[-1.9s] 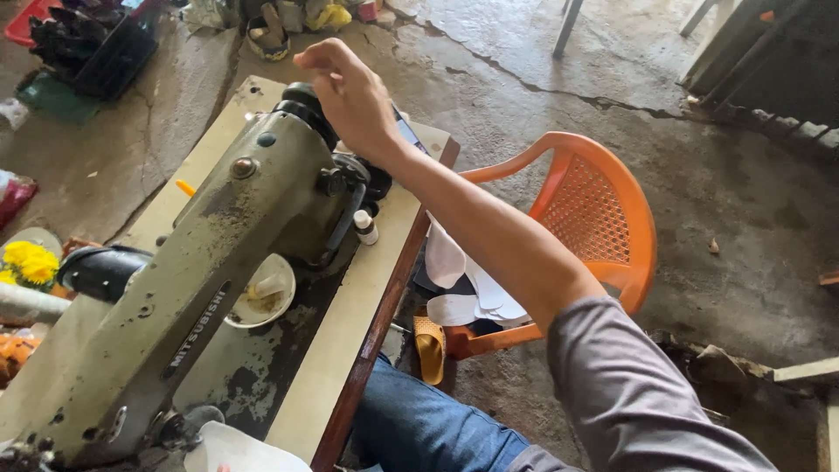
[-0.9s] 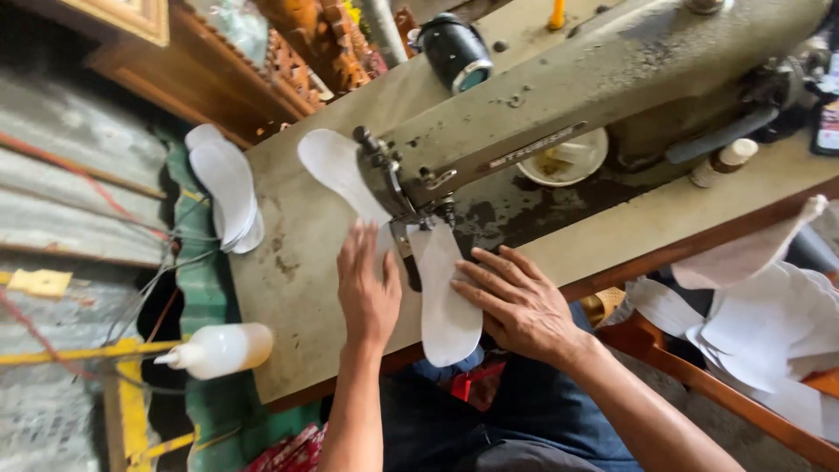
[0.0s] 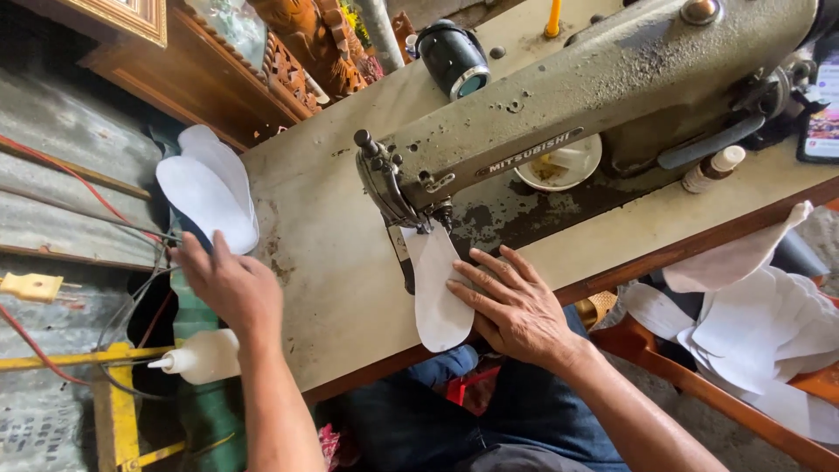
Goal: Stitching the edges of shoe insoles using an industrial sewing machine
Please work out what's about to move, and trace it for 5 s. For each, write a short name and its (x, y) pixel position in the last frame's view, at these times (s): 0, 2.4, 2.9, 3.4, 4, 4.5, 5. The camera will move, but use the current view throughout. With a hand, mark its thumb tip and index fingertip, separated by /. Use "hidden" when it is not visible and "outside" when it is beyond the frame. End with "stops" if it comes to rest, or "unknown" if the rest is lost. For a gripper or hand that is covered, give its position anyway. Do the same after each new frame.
white fabric insole: (439, 286) (450, 249) (445, 244) (432, 238) (428, 246) (415, 244) (416, 240)
right hand: (466, 308)/(447, 286) (474, 310)/(459, 275) (465, 303)/(455, 268) (465, 296)/(453, 268) (445, 294)/(455, 257) (438, 294)/(445, 248) (434, 287)/(443, 248)

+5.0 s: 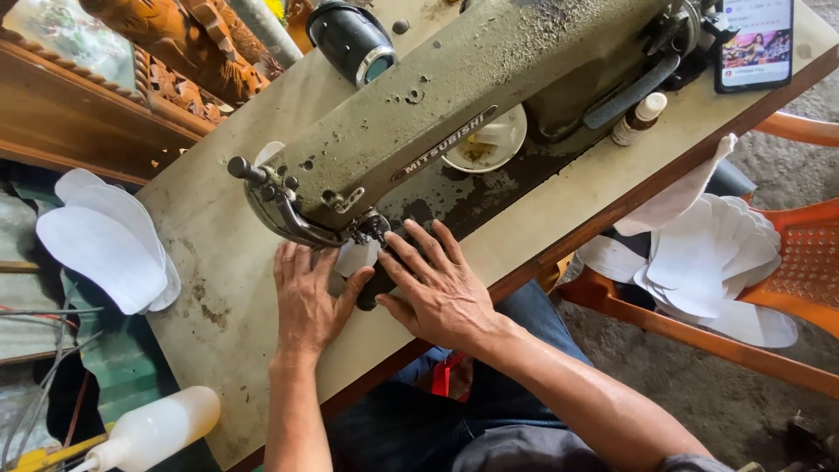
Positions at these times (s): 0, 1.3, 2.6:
white fabric insole: (349, 252) (309, 299) (390, 289)
left hand: (371, 274)/(341, 239) (375, 298)/(353, 262) (446, 351)/(418, 315)
right hand: (377, 299)/(378, 255) (380, 291)/(381, 251) (404, 274)/(392, 241)

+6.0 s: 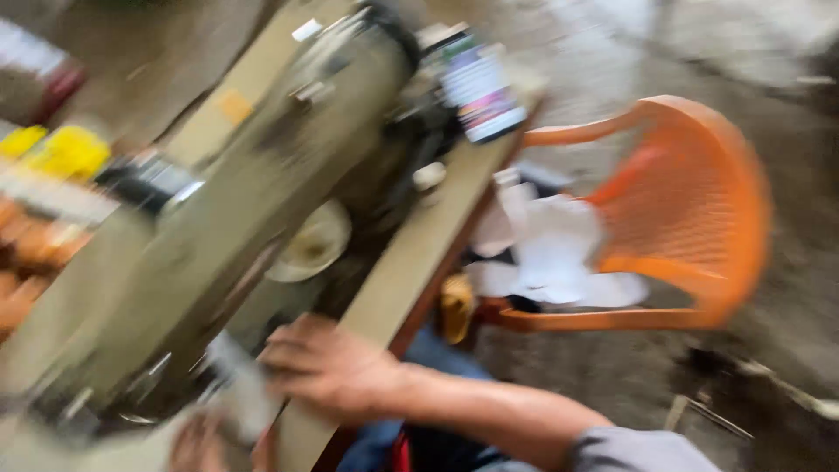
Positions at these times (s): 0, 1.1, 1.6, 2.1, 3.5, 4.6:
white fabric insole: (240, 391) (215, 401) (210, 399) (206, 396) (259, 443) (254, 438)
left hand: (267, 427)/(219, 415) (249, 413)/(211, 390) (237, 405)/(210, 395) (236, 405)/(206, 398) outside/(296, 449) outside
right hand: (291, 392)/(268, 386) (262, 415)/(244, 388) (260, 432)/(243, 391) (262, 432)/(246, 390) (269, 405)/(245, 386) (272, 405)/(248, 390)

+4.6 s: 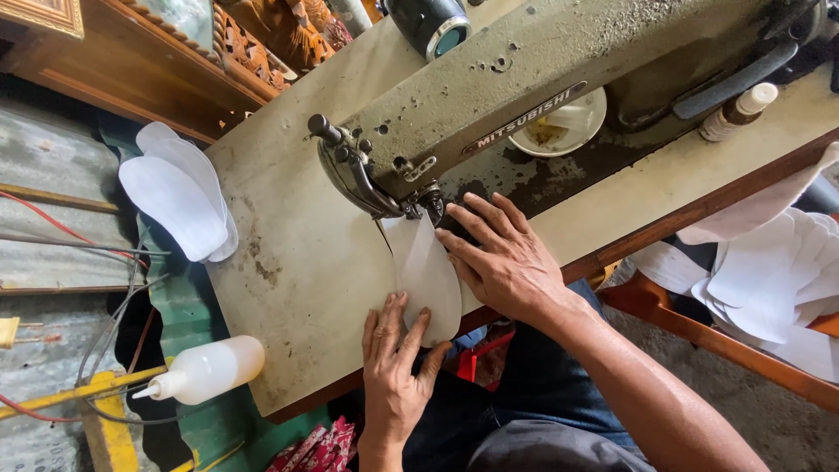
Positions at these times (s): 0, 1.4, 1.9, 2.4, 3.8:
white fabric insole: (425, 273) (417, 254) (413, 249) (410, 244) (408, 234)
left hand: (450, 343)/(429, 310) (437, 317)/(417, 279) (429, 304)/(409, 269) (425, 293)/(406, 261) (432, 259)/(404, 235)
right hand: (452, 255)/(438, 232) (454, 255)/(440, 233) (453, 255)/(439, 233) (451, 258)/(437, 236) (442, 269)/(435, 237)

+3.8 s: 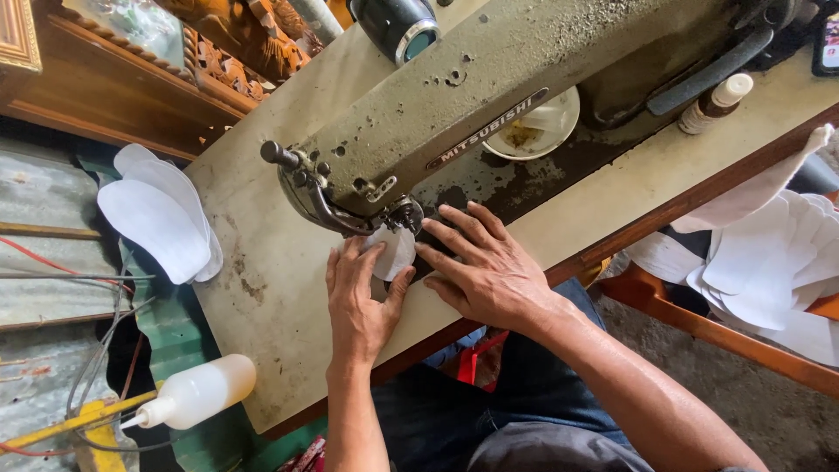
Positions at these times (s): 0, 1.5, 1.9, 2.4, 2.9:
white fabric insole: (389, 246) (332, 223) (324, 234) (344, 275) (388, 286)
left hand: (416, 271)/(386, 247) (399, 259)/(375, 237) (400, 262)/(376, 239) (403, 283)/(374, 258) (429, 331)/(404, 289)
right hand: (425, 281)/(415, 248) (415, 296)/(412, 249) (415, 296)/(414, 252) (418, 293)/(413, 247) (424, 286)/(418, 241)

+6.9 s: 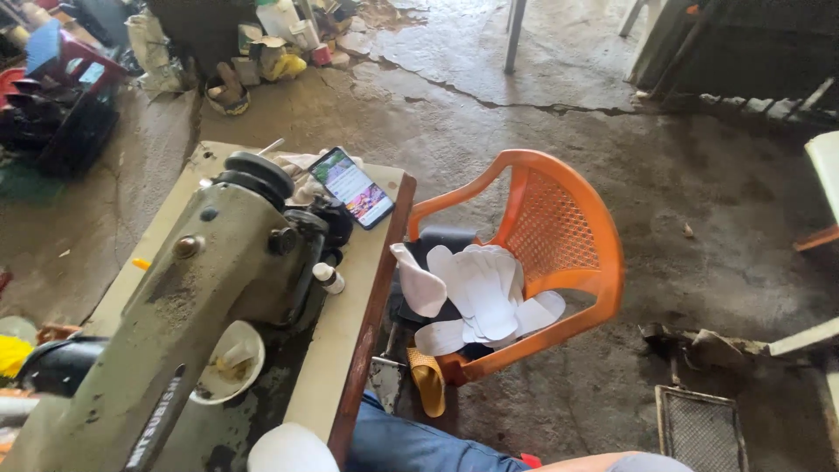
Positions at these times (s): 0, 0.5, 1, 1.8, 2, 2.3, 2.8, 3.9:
white fabric insole: (292, 454) outside outside outside outside outside outside outside
right hand: outside/(347, 471) outside outside outside outside outside outside outside

